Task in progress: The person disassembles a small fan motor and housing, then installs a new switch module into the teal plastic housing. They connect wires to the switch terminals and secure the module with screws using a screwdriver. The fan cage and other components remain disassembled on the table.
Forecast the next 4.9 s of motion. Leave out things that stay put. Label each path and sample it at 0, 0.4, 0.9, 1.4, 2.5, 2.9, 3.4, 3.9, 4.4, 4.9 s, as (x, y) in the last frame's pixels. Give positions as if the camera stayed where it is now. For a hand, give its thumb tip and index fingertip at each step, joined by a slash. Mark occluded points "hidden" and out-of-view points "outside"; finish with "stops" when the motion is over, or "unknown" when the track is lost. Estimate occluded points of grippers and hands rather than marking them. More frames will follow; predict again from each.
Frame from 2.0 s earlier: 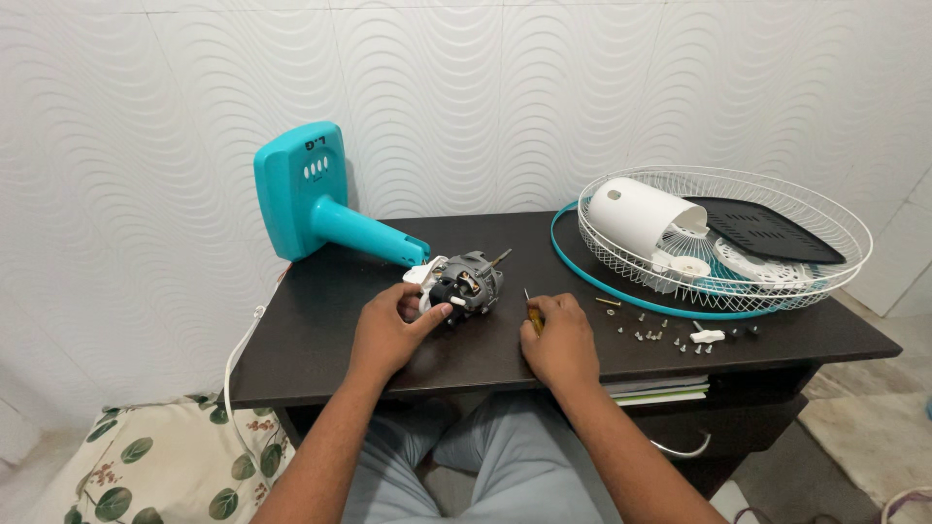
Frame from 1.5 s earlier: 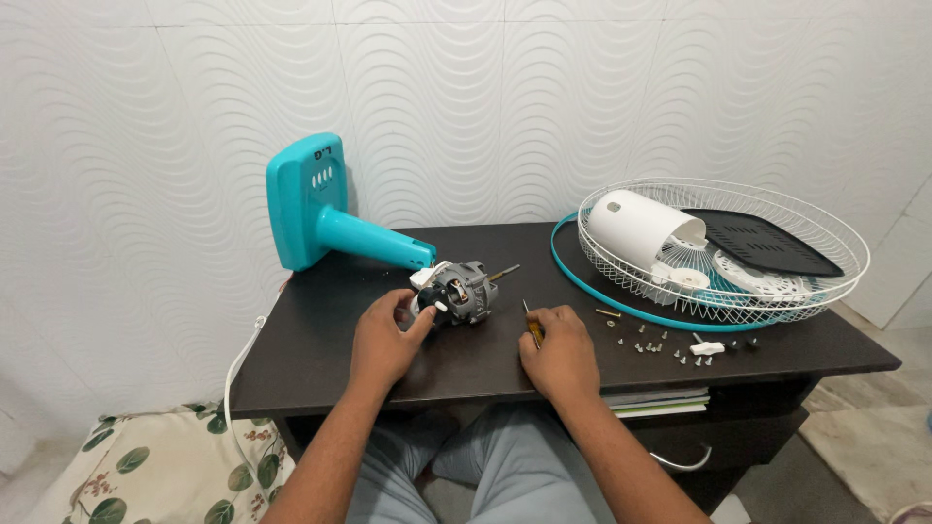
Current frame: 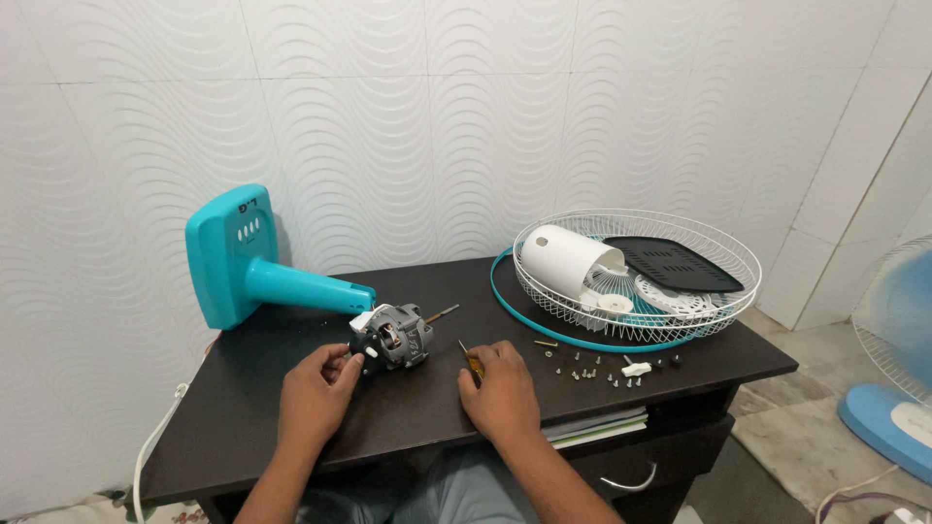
left hand: (360, 361)/(348, 351) (362, 359)/(349, 349) (361, 360)/(349, 351) (360, 359)/(346, 347) (359, 361)/(328, 336) stops
right hand: (465, 372)/(474, 355) (463, 369)/(475, 353) (469, 383)/(492, 350) (471, 400)/(500, 346) (469, 401)/(481, 366) (472, 407)/(506, 344) (470, 405)/(493, 354) (493, 397)/(518, 355) (580, 378)/(570, 358) (575, 378)/(565, 366)

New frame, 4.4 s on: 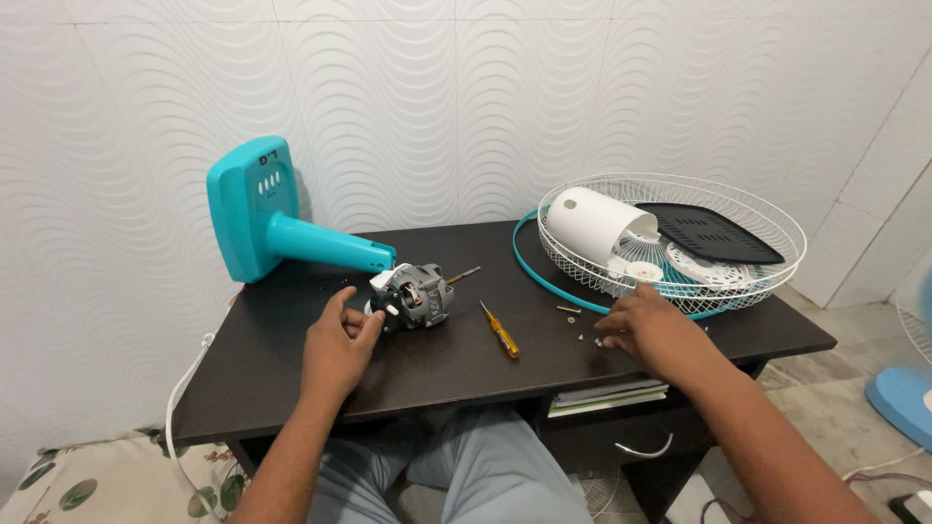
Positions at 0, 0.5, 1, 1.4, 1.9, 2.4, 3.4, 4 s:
small silver screw: hidden hidden hidden hidden hidden (634, 307) (767, 326) hidden
right hand: (605, 346)/(595, 326) (599, 346)/(589, 334) (592, 343)/(585, 332) (585, 342)/(578, 328) (583, 342)/(584, 336) (645, 314)/(641, 304) (774, 331)/(777, 322) (693, 341)/(696, 331)

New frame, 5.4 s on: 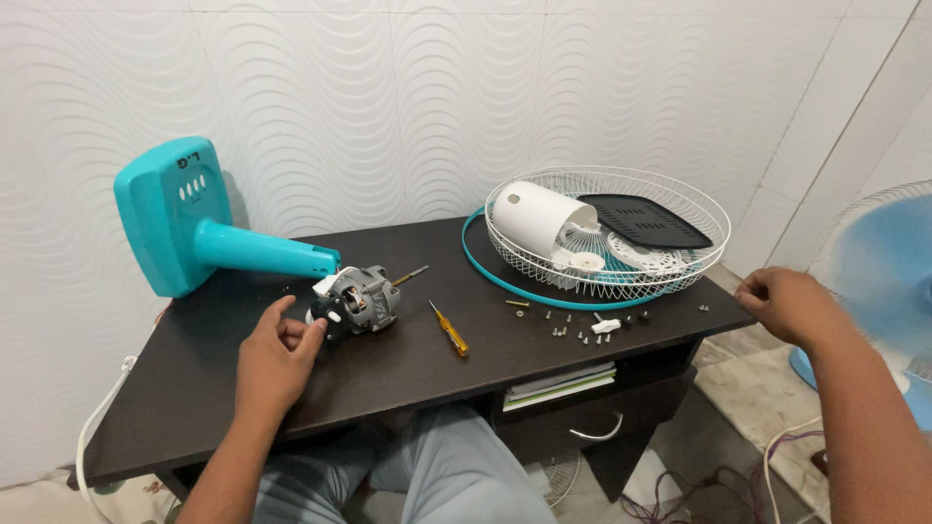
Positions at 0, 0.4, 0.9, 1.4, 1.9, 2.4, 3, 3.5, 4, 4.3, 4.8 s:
teal plastic fan base: (194, 229) (194, 229) (194, 229) (194, 229) (194, 229) (194, 229) (194, 229) (194, 229) (174, 237) (179, 242) (70, 349)
gray fan motor: (358, 300) (358, 300) (358, 300) (358, 300) (358, 300) (353, 305) (361, 306) (364, 312) (367, 313) (361, 317) (356, 318)
four-button switch module: (192, 188) (192, 188) (192, 188) (192, 188) (192, 188) (192, 188) (192, 188) (192, 188) (165, 196) (171, 199) (42, 349)
small silver screw: (737, 295) (713, 305) (706, 309) (706, 309) (706, 309) (706, 309) (706, 309) (706, 309) hidden hidden hidden
left hand: (322, 325)/(292, 300) (323, 324)/(292, 300) (321, 326)/(290, 301) (322, 324)/(290, 301) (322, 328)/(296, 304) (304, 323)/(312, 316) (322, 331)/(320, 329) (340, 354)/(347, 338) (281, 307)/(276, 253) (279, 297)/(293, 266) (264, 345)/(259, 305)
right hand: (740, 298)/(746, 298) (718, 306)/(721, 302) (725, 304)/(728, 290) (571, 389)/(581, 389) (434, 368)/(437, 346) (437, 324)/(440, 309) (420, 332)/(435, 292) (349, 360)/(379, 272) (368, 356)/(370, 281) (360, 353)/(372, 282) (356, 351)/(362, 282)

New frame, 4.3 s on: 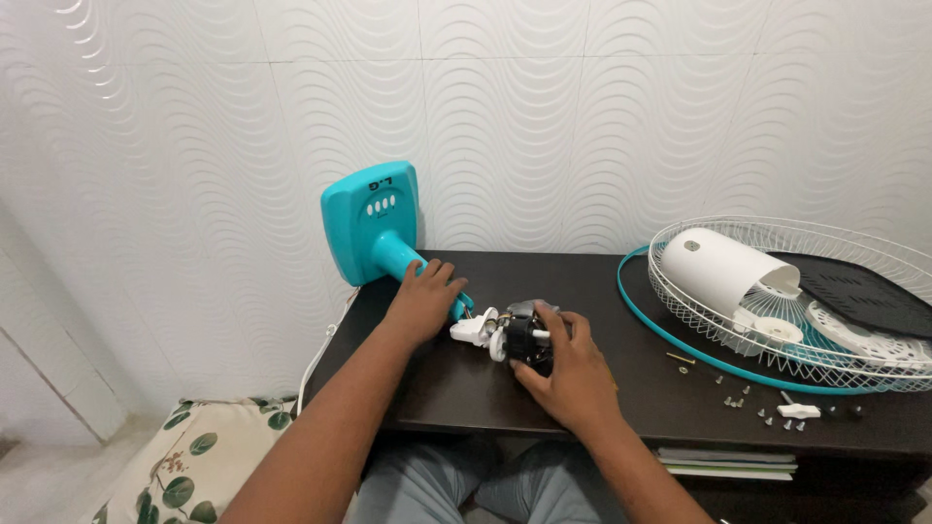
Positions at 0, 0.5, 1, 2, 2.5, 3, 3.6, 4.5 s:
teal plastic fan base: (382, 240) (302, 310) (276, 329) (202, 389) (292, 364) (344, 329) (380, 312) (472, 296)
gray fan motor: (524, 335) (521, 336) (532, 321) (493, 323) (517, 313) (511, 310) (520, 292) (520, 292)
four-button switch module: (382, 205) (285, 305) (256, 328) (189, 393) hidden hidden hidden (345, 313)
left hand: (448, 300)/(465, 275) (430, 340)/(433, 304) (420, 341)/(429, 301) (377, 334)/(409, 321) (434, 348)/(439, 317) (452, 354)/(450, 338) (491, 349)/(484, 326) (319, 318)/(292, 327)
right hand: (516, 368)/(539, 304) (514, 366)/(531, 303) (524, 343)/(551, 312) (505, 355)/(511, 297) (534, 339)/(545, 298) (538, 328)/(555, 275) (403, 335)/(408, 247) (528, 326)/(553, 272)

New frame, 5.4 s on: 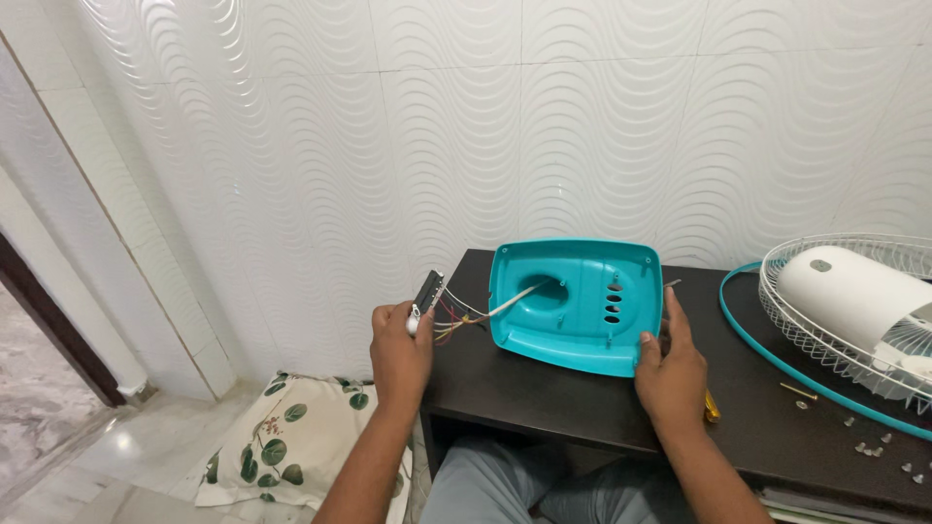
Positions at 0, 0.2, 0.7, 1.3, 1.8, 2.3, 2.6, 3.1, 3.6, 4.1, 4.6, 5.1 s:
four-button switch module: (425, 297) (457, 313) (552, 331) (571, 365) (623, 345) (630, 338) (645, 335) (622, 336) (616, 336) (581, 326) (579, 337) (577, 340)
white cylindrical capacitor: hidden hidden hidden hidden (486, 365) (480, 384) (540, 409) (514, 380) (490, 352) stops
left hand: (428, 314)/(413, 307) (458, 333)/(442, 322) (556, 351)/(546, 328) (580, 382)/(568, 357) (498, 367)/(474, 316) (497, 387)/(466, 389) (563, 414)/(529, 418) (524, 345)/(514, 312) (585, 336)/(572, 322) (573, 338)/(563, 314) (566, 342)/(562, 317) (573, 345)/(566, 320)
right hand: (645, 335)/(671, 289) (645, 334)/(670, 288) (643, 337)/(671, 291) (579, 381)/(568, 341) (600, 345)/(627, 345) (608, 336)/(643, 340) (623, 331)/(653, 332) (618, 338)/(633, 312) (615, 345)/(622, 325) (635, 329)/(624, 308) (591, 352)/(592, 321) (584, 354)/(586, 332)

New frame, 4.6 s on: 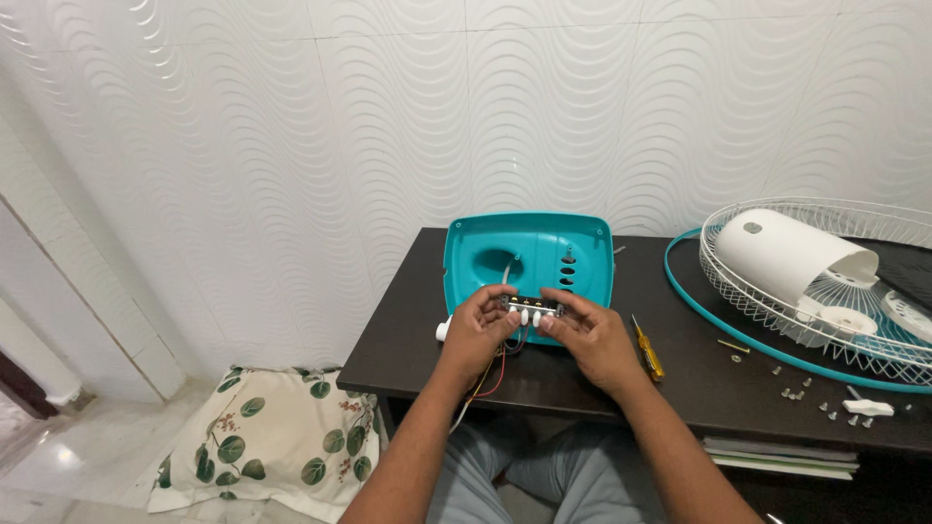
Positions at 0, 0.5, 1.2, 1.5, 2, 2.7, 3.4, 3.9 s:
right hand: (544, 323)/(544, 293) (537, 326)/(539, 304) (565, 313)/(554, 292) (551, 322)/(547, 297) (574, 305)/(561, 292) (555, 321)/(560, 298) (540, 333)/(558, 293) (541, 327)/(557, 296)

